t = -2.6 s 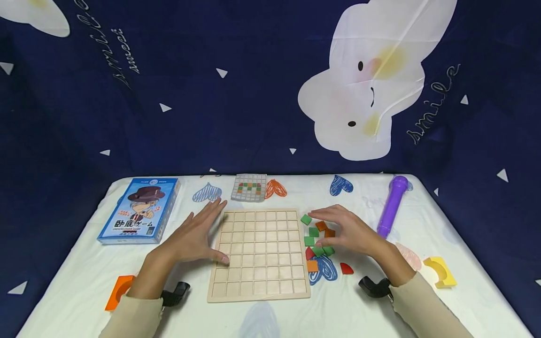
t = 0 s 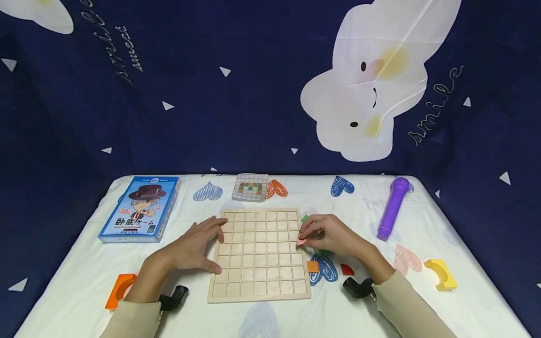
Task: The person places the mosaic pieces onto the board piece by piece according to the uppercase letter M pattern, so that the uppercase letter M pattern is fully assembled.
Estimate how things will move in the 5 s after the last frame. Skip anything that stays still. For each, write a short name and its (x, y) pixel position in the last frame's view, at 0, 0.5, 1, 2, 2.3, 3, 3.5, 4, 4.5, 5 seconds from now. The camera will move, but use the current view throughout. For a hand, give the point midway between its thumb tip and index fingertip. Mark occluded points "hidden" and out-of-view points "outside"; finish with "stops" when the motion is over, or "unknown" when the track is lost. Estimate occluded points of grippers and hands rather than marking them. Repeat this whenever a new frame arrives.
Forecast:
red quarter-circle tile: (301, 241) (275, 235) (249, 238) (237, 238) stops
right hand: (296, 245) (270, 237) (243, 240) (232, 242) (233, 241) (236, 237) (267, 234) (294, 227) (299, 224) (299, 224)

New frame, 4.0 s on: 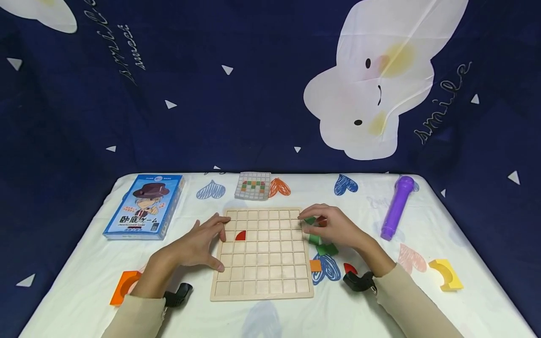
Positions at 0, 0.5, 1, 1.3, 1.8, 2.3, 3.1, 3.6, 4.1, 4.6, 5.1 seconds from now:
green square tile: (309, 221) (309, 221) (310, 221) (311, 222) (309, 220) (309, 217) (287, 221) (262, 231) (252, 235) stops
right hand: (296, 226) (302, 223) (302, 223) (303, 224) (305, 226) (304, 224) (283, 228) (257, 236) (246, 240) stops

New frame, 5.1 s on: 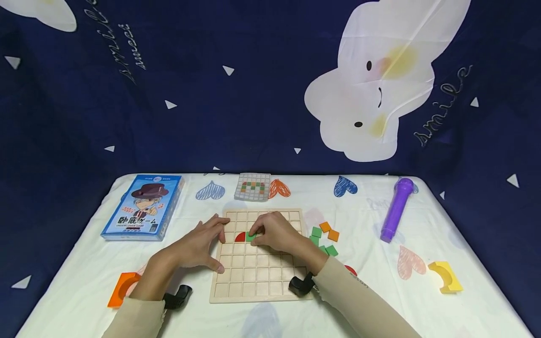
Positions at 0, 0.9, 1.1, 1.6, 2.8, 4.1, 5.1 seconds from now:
right hand: (243, 243) (244, 243) (244, 243) (246, 238) (314, 222) (318, 229) (316, 223)

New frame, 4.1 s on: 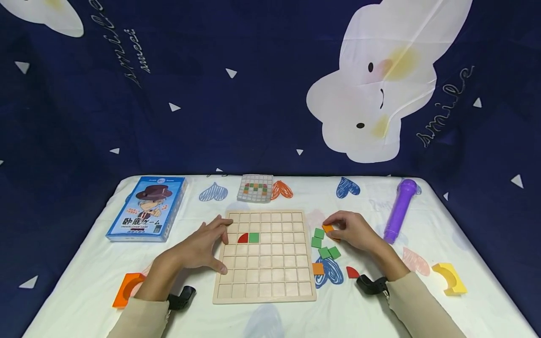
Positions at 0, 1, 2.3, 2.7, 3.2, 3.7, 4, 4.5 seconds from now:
orange square tile: (328, 228) (324, 222) (277, 233) (268, 237) stops
right hand: (320, 230) (319, 224) (272, 235) (261, 240) stops

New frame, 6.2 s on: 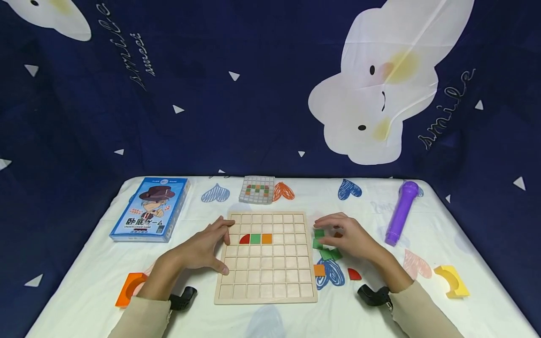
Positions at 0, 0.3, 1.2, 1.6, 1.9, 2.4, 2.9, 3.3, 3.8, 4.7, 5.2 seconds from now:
green square tile: (319, 233) (319, 233) (319, 237) (319, 236) (318, 234) (307, 232) (289, 234) (281, 236) (278, 238) stops
right hand: (311, 236) (314, 236) (314, 240) (313, 239) (312, 236) (302, 235) (283, 234) (274, 238) (271, 241) stops

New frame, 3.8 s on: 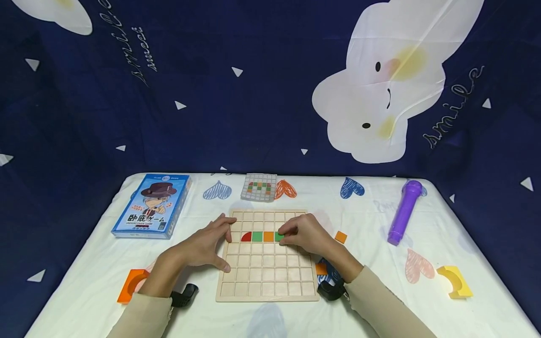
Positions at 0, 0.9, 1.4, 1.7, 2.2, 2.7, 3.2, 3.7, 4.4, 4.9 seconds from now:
red quarter-circle tile: (356, 274) (356, 274) (356, 274) (356, 274) (356, 274) (356, 274) (356, 274) (356, 274) (357, 273) (351, 262)
right hand: (272, 240) (271, 242) (271, 242) (272, 242) (273, 238) (297, 241) (329, 250) (345, 274) (344, 279) (339, 267)

